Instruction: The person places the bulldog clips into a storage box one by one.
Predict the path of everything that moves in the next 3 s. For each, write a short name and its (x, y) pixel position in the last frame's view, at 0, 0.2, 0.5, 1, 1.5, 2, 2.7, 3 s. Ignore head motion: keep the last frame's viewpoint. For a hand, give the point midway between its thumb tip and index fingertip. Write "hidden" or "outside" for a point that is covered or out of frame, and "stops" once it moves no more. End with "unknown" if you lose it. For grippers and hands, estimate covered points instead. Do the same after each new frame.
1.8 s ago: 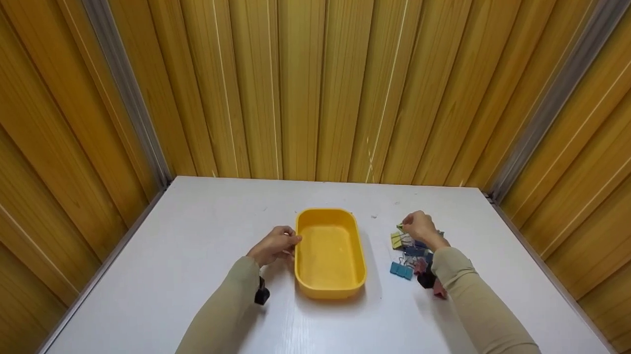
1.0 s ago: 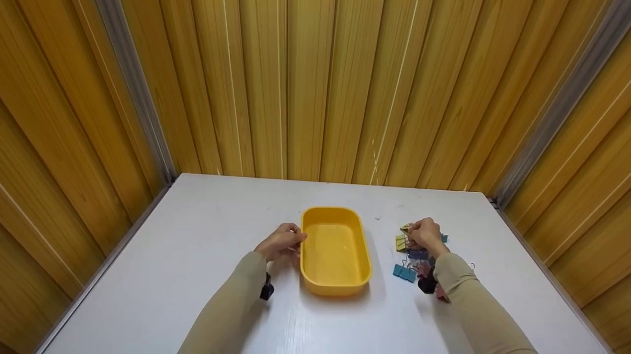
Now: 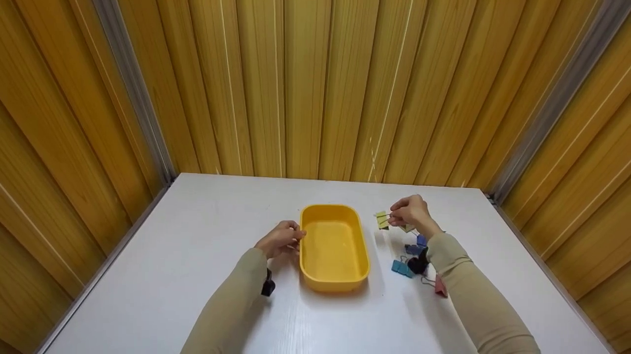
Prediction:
yellow bulldog clip: (382, 220) (375, 216) (362, 213) (343, 215) (329, 222) (318, 230) (311, 247) (312, 248)
right hand: (397, 215) (390, 211) (377, 208) (356, 210) (341, 215) (331, 224) (324, 238) (333, 225)

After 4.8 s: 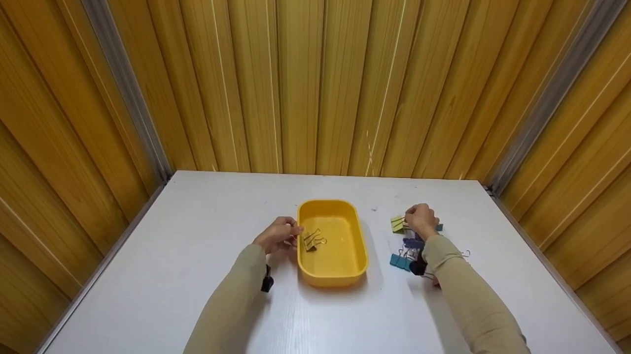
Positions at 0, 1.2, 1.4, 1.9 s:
yellow bulldog clip: (397, 224) (382, 212) (379, 209) (366, 206)
right hand: (413, 218) (397, 201) (394, 198) (380, 195)

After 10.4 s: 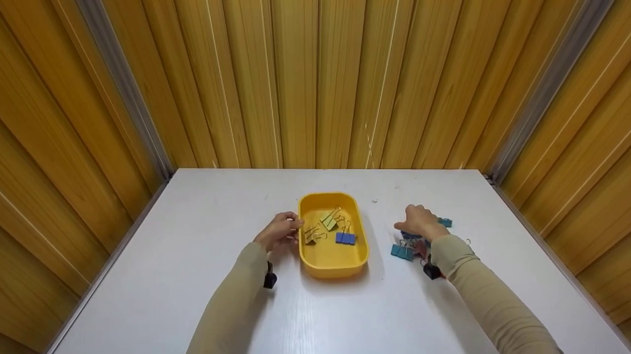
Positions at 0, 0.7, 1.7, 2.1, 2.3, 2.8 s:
blue bulldog clip: (408, 235) (400, 229) (399, 216) (388, 208) (385, 204) (376, 198)
right hand: (406, 225) (404, 232) (401, 218) (391, 210) (388, 207) (379, 201)

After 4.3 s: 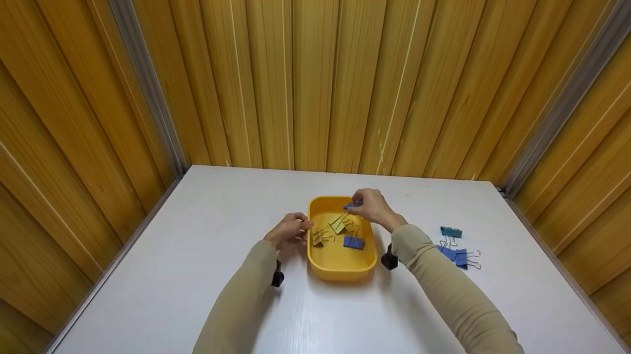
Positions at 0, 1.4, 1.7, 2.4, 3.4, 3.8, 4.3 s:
blue bulldog clip: (352, 206) (345, 228) stops
teal bulldog clip: (452, 232) (452, 232) (450, 232) (448, 232) (444, 222) (435, 209) (410, 199)
right hand: (355, 210) (404, 215) (432, 213) (451, 229) (449, 225) (439, 213) (413, 203)

